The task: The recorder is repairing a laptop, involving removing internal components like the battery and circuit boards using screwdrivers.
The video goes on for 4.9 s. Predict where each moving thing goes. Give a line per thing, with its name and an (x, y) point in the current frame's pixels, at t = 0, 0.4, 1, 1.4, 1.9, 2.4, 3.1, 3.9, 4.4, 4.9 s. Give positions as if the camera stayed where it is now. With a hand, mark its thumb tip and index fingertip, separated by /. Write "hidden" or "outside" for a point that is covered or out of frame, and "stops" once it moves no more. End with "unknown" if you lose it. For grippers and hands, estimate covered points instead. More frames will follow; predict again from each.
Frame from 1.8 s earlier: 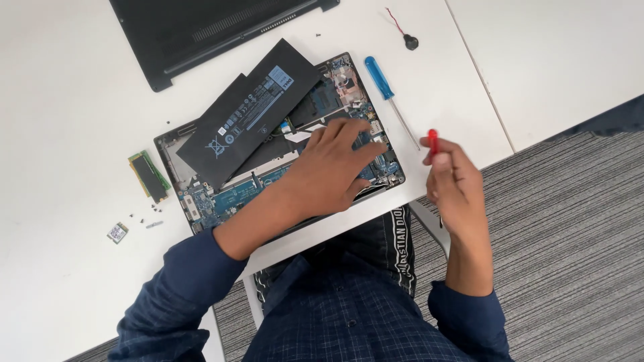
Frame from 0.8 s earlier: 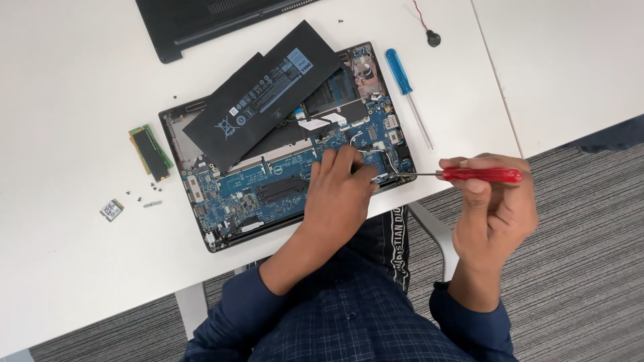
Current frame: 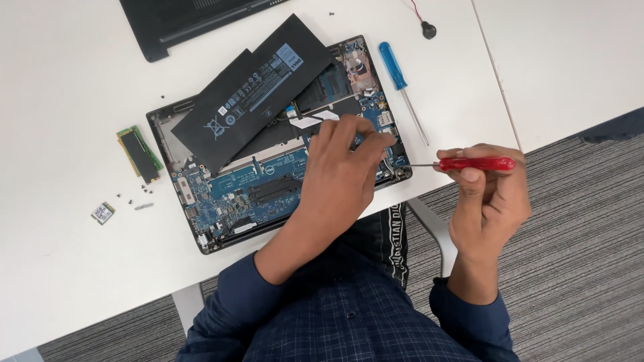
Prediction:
red-handled screwdriver: (449, 164) (448, 159) (433, 157) (463, 111) (383, 58) (395, 76) stops
blue-handled screwdriver: (401, 84) (401, 84) (401, 84) (401, 84) (405, 82) (409, 80) (457, 74) (434, 152) (433, 160) (431, 161)
left hand: (373, 153)/(386, 139) (360, 158)/(388, 149) (411, 167)/(418, 157) (377, 179)/(392, 170) (387, 201)/(388, 180) (374, 178)/(390, 163) (385, 172)/(390, 153) (419, 156)/(428, 146) (416, 162)/(426, 156) (417, 164)/(425, 156)
right hand: (468, 164)/(467, 158) (467, 157)/(482, 133) (435, 150)/(462, 139) (476, 89)/(525, 62) (379, 39)/(391, 11) (399, 63)/(419, 43) (478, 46)/(475, 37) (451, 153)/(469, 134) (444, 162)/(466, 146) (444, 162)/(464, 147)

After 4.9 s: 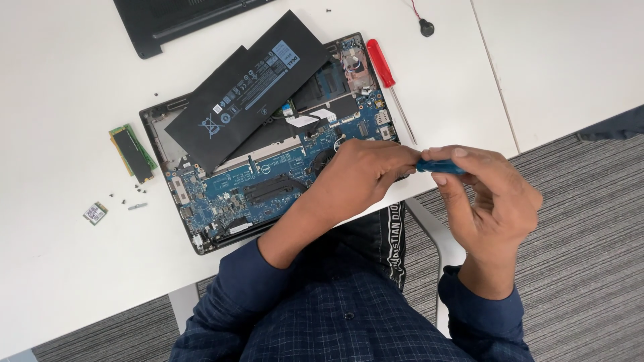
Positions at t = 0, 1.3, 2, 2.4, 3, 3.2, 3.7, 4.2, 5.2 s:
right hand: (437, 166)/(457, 151) (431, 165)/(434, 157) (436, 163)/(440, 147) (428, 170)/(445, 157) (435, 167)/(453, 151) (439, 163)/(449, 146) (443, 162)/(457, 147) (443, 159)/(457, 151) (449, 156)/(468, 143)

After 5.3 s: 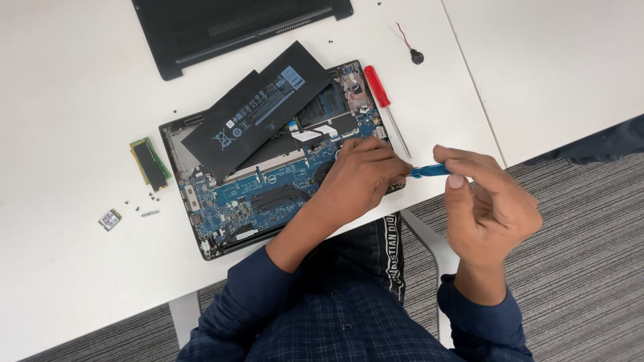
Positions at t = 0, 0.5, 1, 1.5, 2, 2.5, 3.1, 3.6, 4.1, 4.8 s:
blue-handled screwdriver: (419, 172) (416, 173) (423, 175) (450, 170) (467, 173) (466, 172) (381, 186) (272, 199) (178, 223) (194, 202)
left hand: (403, 179)/(408, 173) (411, 186)/(396, 176) (407, 185)/(401, 176) (384, 174)/(390, 171) (384, 177)/(385, 178) (385, 170)/(380, 166) (317, 182)/(305, 180) (212, 214)/(204, 205) (128, 240)/(117, 237) (144, 220)/(135, 215)
right hand: (447, 166)/(453, 157) (425, 176)/(463, 168) (416, 181)/(441, 157) (467, 166)/(503, 149) (482, 168)/(525, 152) (484, 164)/(522, 151) (401, 167)/(414, 148) (249, 162)/(251, 145) (153, 231)/(144, 211) (170, 208)/(163, 184)

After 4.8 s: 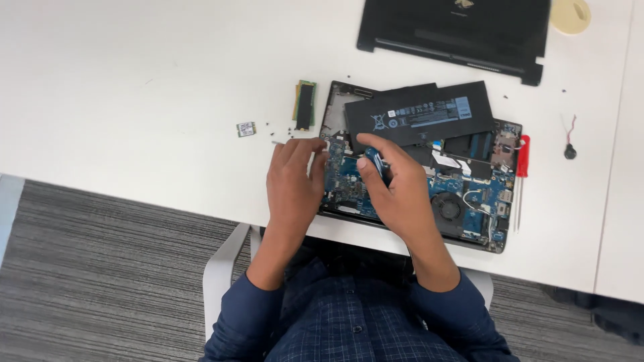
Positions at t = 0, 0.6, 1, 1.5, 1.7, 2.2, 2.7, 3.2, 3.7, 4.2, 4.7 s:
blue-handled screwdriver: (380, 169) (625, 258) (566, 256) (553, 239) (554, 237) (560, 241) (557, 237) (549, 234) (519, 213) (512, 196) (518, 198)
left hand: (321, 154)/(321, 146) (474, 247)/(506, 191) (522, 247)/(531, 179) (520, 187)/(525, 181) (531, 181)/(527, 180) (528, 175)/(517, 172) (522, 190)/(532, 180) (472, 259)/(481, 203) (446, 264)/(468, 179) (435, 257)/(459, 178) (439, 259)/(463, 177)
right hand: (361, 161)/(363, 137) (614, 222)/(599, 220) (555, 234)/(549, 229) (539, 224)/(533, 222) (536, 222)/(531, 220) (542, 221)/(534, 218) (536, 219)/(536, 222) (537, 220)/(534, 225) (511, 214)/(511, 192) (506, 202)/(509, 194) (508, 198)/(505, 190)

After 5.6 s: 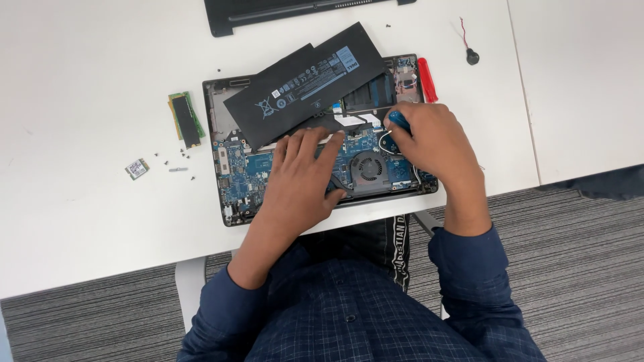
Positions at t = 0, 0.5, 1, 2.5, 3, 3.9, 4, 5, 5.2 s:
blue-handled screwdriver: (401, 122) (397, 118) (396, 116) (341, 129) (292, 159) (288, 161) (289, 160) (341, 134) (347, 130)
left hand: (343, 196)/(339, 134) (339, 194)/(333, 132) (335, 188)/(322, 134) (239, 192)/(232, 171) (250, 203)/(247, 188) (276, 193)/(273, 179) (274, 193)/(274, 177) (334, 223)/(302, 139) (337, 221)/(308, 144)
right hand: (388, 123)/(390, 122) (381, 120)/(395, 121) (381, 118)/(396, 120) (349, 115)/(339, 107) (294, 151)/(304, 119) (297, 155)/(308, 116) (300, 154)/(310, 116) (353, 131)/(378, 96) (357, 124)/(383, 88)

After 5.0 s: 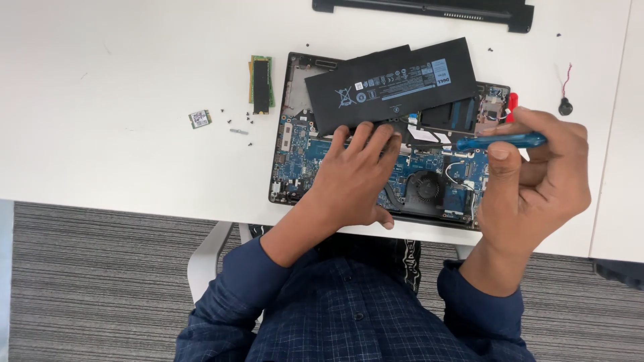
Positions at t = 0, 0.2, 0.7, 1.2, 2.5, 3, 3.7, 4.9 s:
blue-handled screwdriver: (464, 145) (468, 142) (464, 137) (462, 140) (454, 139) (450, 137) (445, 136) (443, 138)
left hand: (390, 227)/(394, 135) (391, 225)/(395, 142) (393, 218)/(399, 142) (426, 144)/(450, 134) (438, 147)/(427, 137) (432, 145)/(427, 138) (434, 148)/(420, 140) (454, 148)/(428, 135)
right hand: (489, 146)/(517, 120) (491, 141)/(523, 114) (482, 130)/(506, 104) (476, 134)/(499, 110) (456, 133)/(478, 111) (456, 136)/(472, 120) (462, 131)/(478, 112) (456, 132)/(480, 123)

